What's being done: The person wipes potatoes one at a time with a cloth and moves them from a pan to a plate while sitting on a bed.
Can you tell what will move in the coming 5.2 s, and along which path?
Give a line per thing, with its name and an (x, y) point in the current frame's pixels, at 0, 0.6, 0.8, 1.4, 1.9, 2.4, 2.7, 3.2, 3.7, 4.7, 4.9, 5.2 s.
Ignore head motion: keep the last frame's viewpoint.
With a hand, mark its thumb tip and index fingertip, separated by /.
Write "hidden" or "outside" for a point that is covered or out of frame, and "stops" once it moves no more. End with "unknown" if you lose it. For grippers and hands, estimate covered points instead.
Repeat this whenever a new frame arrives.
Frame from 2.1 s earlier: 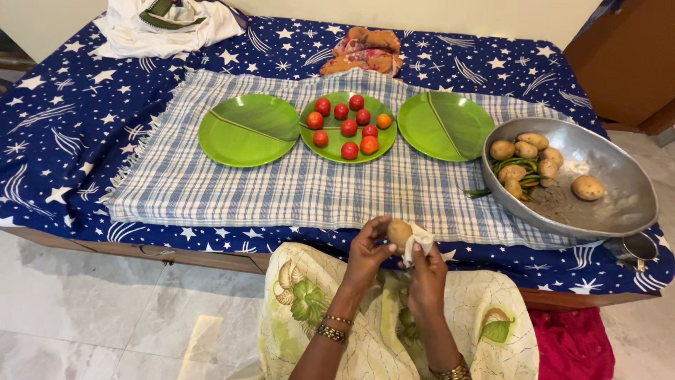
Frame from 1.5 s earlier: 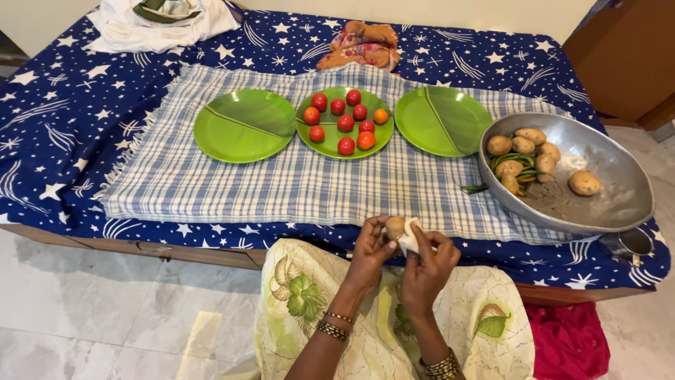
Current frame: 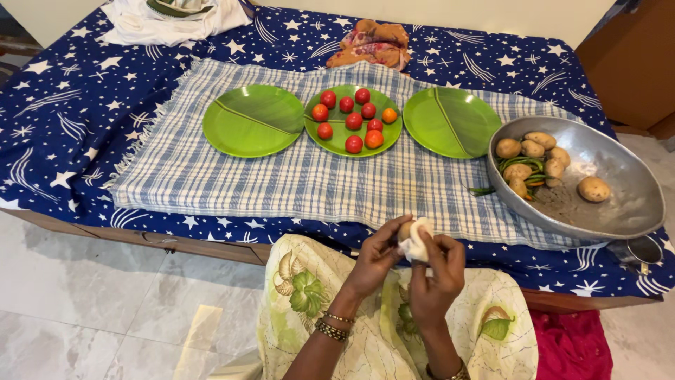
small white wiping cloth: (418, 242) (425, 241) (432, 239) (417, 239) (422, 241) (415, 237) (430, 240) (415, 241) (419, 242) (418, 240) (427, 238) (423, 238)
left hand: (409, 251)/(411, 217) (417, 257)/(418, 225) (411, 246)/(407, 214) (402, 238)/(401, 208) (403, 241)/(404, 212) (407, 250)/(407, 218) (412, 252)/(404, 222) (398, 235)/(396, 212) (406, 244)/(403, 216) (406, 250)/(406, 220) (401, 241)/(396, 212) (408, 251)/(410, 220)

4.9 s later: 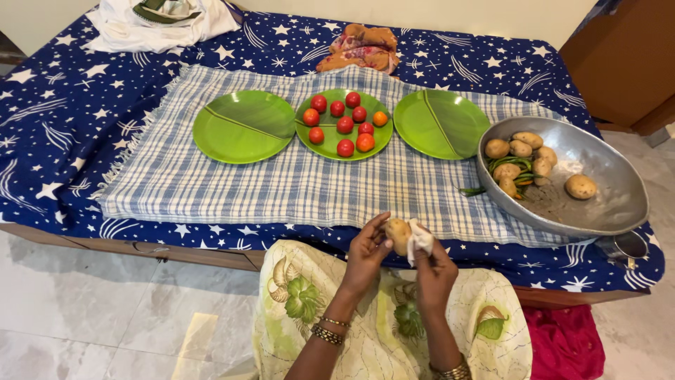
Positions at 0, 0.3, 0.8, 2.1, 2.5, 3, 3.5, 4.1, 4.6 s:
left hand: (394, 243)/(389, 215) (401, 253)/(402, 221) (400, 257)/(407, 227) (406, 258)/(410, 228) (405, 256)/(391, 230) (395, 240)/(409, 235) (376, 229)/(390, 216) (370, 227)/(394, 220) (371, 228)/(399, 232)
right hand: (413, 246)/(416, 228) (413, 246)/(418, 228) (416, 245)/(418, 229) (418, 254)/(419, 235) (417, 255)/(420, 236) (416, 255)/(412, 233) (419, 253)/(418, 228) (427, 252)/(426, 232) (434, 256)/(431, 230)

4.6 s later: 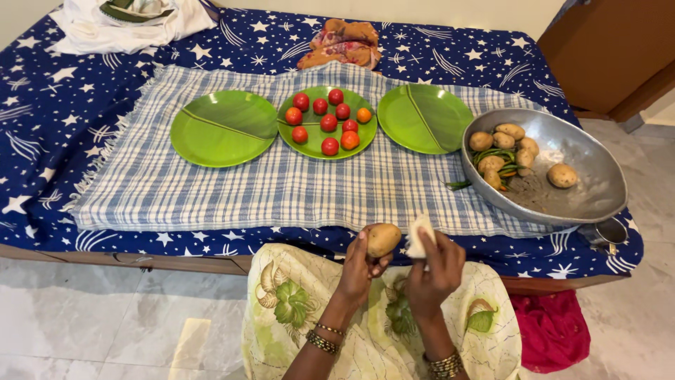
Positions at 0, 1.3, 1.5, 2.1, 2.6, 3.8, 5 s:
small white wiping cloth: (420, 236) (411, 235) (407, 237) (391, 243) (387, 246) (405, 235) (414, 238)
left hand: (359, 229)/(388, 231) (370, 237)/(388, 222) (366, 230)/(383, 217) (372, 240)/(384, 218) (366, 233)/(376, 215) (371, 235)/(384, 220) (392, 255)/(384, 220)
right hand: (423, 255)/(419, 229) (421, 256)/(413, 228) (416, 254)/(407, 231) (408, 259)/(392, 237) (401, 257)/(387, 240) (414, 254)/(405, 228) (421, 258)/(412, 230)

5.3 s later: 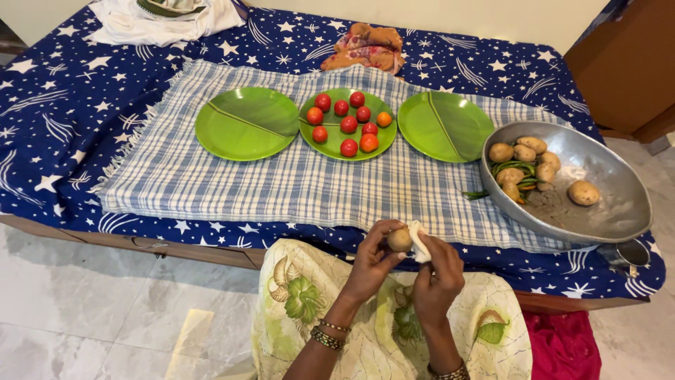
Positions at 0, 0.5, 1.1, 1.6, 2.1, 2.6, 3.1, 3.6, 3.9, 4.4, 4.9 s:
brown potato: (400, 239) (398, 240) (395, 236) (400, 239) (388, 232) (396, 239) (396, 239) (401, 240) (384, 230) (393, 214) (395, 160)
small white wiping cloth: (419, 242) (412, 248) (409, 247) (426, 240) (412, 242) (416, 245) (429, 242) (424, 244) (412, 250) (402, 205) (431, 174)
left hand: (405, 257)/(402, 228) (407, 257)/(408, 231) (399, 251)/(402, 222) (403, 258)/(399, 223) (377, 232)/(389, 221) (392, 241)/(397, 217) (396, 247)/(397, 215) (397, 247)/(399, 217) (383, 236)/(372, 208) (401, 225)/(391, 196) (400, 172)/(384, 146)
right hand: (429, 262)/(422, 232) (430, 266)/(415, 242) (422, 266)/(410, 241) (428, 250)/(427, 227) (418, 257)/(414, 231) (428, 266)/(419, 238) (437, 260)/(429, 231) (427, 253)/(424, 231) (417, 255)/(415, 238) (418, 213)/(404, 196) (449, 187)/(439, 165)

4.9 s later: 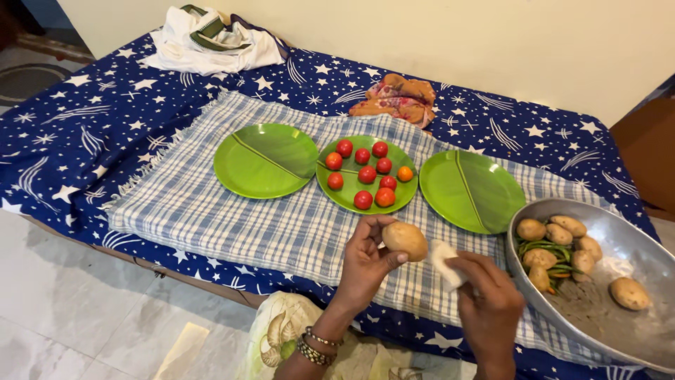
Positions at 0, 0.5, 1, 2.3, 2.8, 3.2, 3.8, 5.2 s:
brown potato: (405, 242) (416, 260) (411, 269) (430, 297) (405, 274) (397, 259) (409, 259) (409, 268)
small white wiping cloth: (445, 264) (457, 273) (445, 283) (466, 297) (421, 283) (402, 287) (411, 291) (431, 282)
left hand: (409, 256)/(394, 222) (420, 280)/(402, 240) (418, 293)/(407, 253) (423, 327)/(402, 296) (415, 301)/(421, 248) (402, 286)/(404, 235) (405, 277)/(409, 240) (410, 292)/(416, 241)
right hand: (464, 284)/(455, 258) (471, 289)/(468, 267) (458, 301)/(452, 276) (461, 306)/(470, 291) (435, 304)/(430, 278) (417, 312)/(411, 286) (421, 306)/(424, 285) (433, 297)/(441, 275)

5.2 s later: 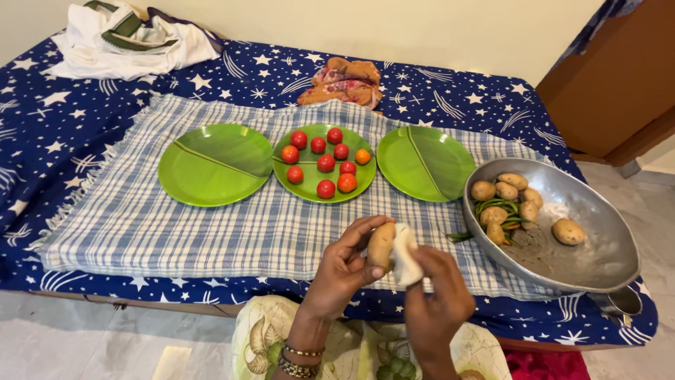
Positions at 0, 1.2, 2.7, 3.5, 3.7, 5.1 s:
small white wiping cloth: (406, 255) (402, 246) (406, 253) (418, 244) (434, 237) (430, 247)
left hand: (387, 270)/(385, 218) (389, 258)/(384, 215) (374, 245)/(384, 230) (377, 255)/(382, 224) (375, 255)/(379, 223) (380, 260)/(377, 214)
right hand: (410, 269)/(414, 247) (408, 266)/(405, 243) (417, 269)/(414, 248) (425, 260)/(421, 239) (440, 250)/(439, 228) (443, 269)/(435, 241)

